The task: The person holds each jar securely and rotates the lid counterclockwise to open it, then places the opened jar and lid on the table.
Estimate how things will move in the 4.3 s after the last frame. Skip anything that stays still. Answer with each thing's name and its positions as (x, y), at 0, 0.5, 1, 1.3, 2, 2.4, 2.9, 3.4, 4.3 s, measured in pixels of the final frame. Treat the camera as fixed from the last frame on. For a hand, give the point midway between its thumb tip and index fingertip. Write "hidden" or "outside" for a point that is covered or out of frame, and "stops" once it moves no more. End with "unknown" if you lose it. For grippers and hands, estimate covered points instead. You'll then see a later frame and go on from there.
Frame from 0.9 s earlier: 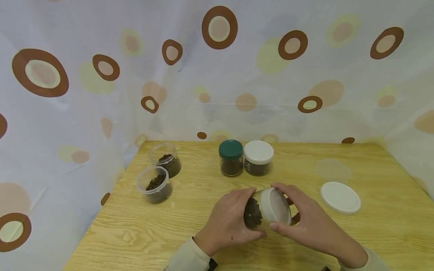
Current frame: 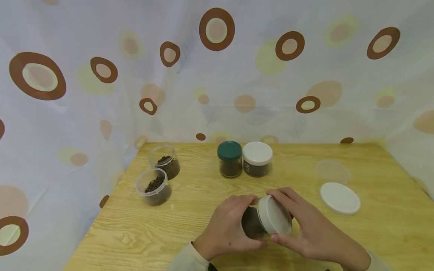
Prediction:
clear glass jar of dark tea leaves: (256, 220) (255, 218) (249, 213) (251, 215) (251, 220) stops
light grey screw lid: (275, 216) (273, 215) (266, 210) (268, 212) (270, 219) stops
left hand: (266, 215) (264, 215) (258, 211) (259, 212) (260, 216) stops
right hand: (268, 209) (269, 209) (275, 197) (273, 199) (269, 213) (269, 212) (276, 197) (272, 205) (265, 210)

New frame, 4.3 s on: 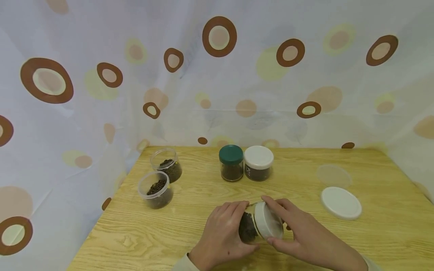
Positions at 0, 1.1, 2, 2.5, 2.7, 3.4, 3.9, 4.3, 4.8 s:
right hand: (266, 213) (270, 205) (265, 209) (265, 210) (266, 206) (270, 206) (266, 212) (266, 212) (273, 203)

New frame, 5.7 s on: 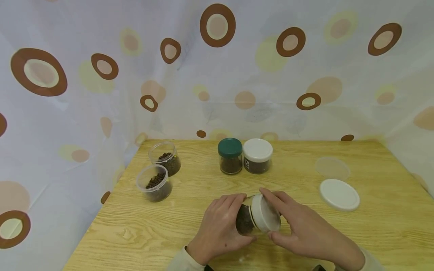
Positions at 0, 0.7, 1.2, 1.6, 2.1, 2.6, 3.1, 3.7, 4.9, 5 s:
clear glass jar of dark tea leaves: (248, 216) (246, 215) (247, 215) (245, 215) (246, 213) (246, 212) (246, 213) (245, 212) (216, 207) (207, 206)
light grey screw lid: (266, 213) (264, 212) (264, 211) (264, 212) (265, 209) (265, 208) (265, 210) (265, 210) (282, 210) (286, 211)
left hand: (256, 213) (254, 211) (255, 211) (254, 211) (254, 209) (253, 209) (253, 210) (252, 210) (223, 201) (214, 201)
right hand: (264, 206) (269, 197) (266, 201) (264, 205) (263, 202) (270, 195) (264, 200) (263, 203) (278, 204) (282, 205)

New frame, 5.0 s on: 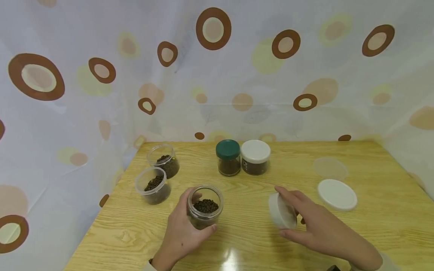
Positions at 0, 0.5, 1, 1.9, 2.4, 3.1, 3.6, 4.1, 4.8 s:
clear glass jar of dark tea leaves: (205, 208) (157, 214) (140, 215) (143, 209) stops
light grey screw lid: (283, 212) (303, 214) (312, 218) (335, 218) (344, 224) (347, 224) stops
left hand: (213, 203) (167, 206) (147, 206) (139, 202) (143, 204) (158, 207) (172, 203) (199, 193) (222, 162)
right hand: (279, 205) (298, 206) (307, 210) (332, 212) (339, 219) (342, 223) (332, 211) (292, 217) (281, 223)

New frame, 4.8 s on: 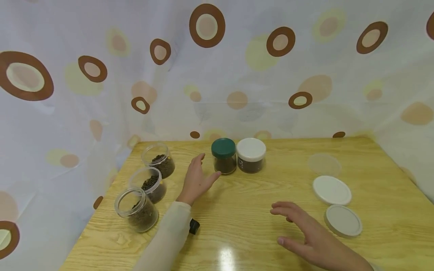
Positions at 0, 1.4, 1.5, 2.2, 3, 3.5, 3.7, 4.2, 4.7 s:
small glass jar with dark contents: (224, 162) (224, 164) (224, 164) (222, 171) (219, 226) (236, 230) (239, 229) (241, 225) (238, 219)
green screw lid: (223, 148) (222, 149) (223, 150) (227, 155) (233, 215) (253, 223) (256, 224) (261, 220) (258, 213)
left hand: (218, 161) (227, 156) (227, 156) (232, 163) (232, 215) (246, 219) (250, 219) (252, 218) (248, 212)
right hand: (277, 221) (277, 225) (277, 225) (277, 219) (271, 216) (256, 215) (254, 215) (256, 210) (255, 205)

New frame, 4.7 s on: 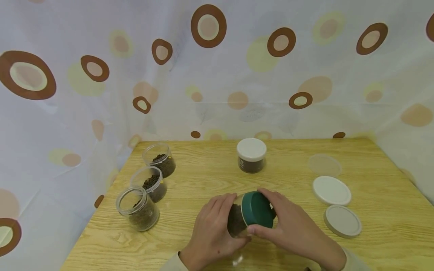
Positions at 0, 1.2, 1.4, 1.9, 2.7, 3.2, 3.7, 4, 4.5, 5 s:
right hand: (255, 204) (255, 208) (254, 208) (260, 196) (254, 202) (254, 204) (254, 202) (258, 196) (256, 201) (254, 205)

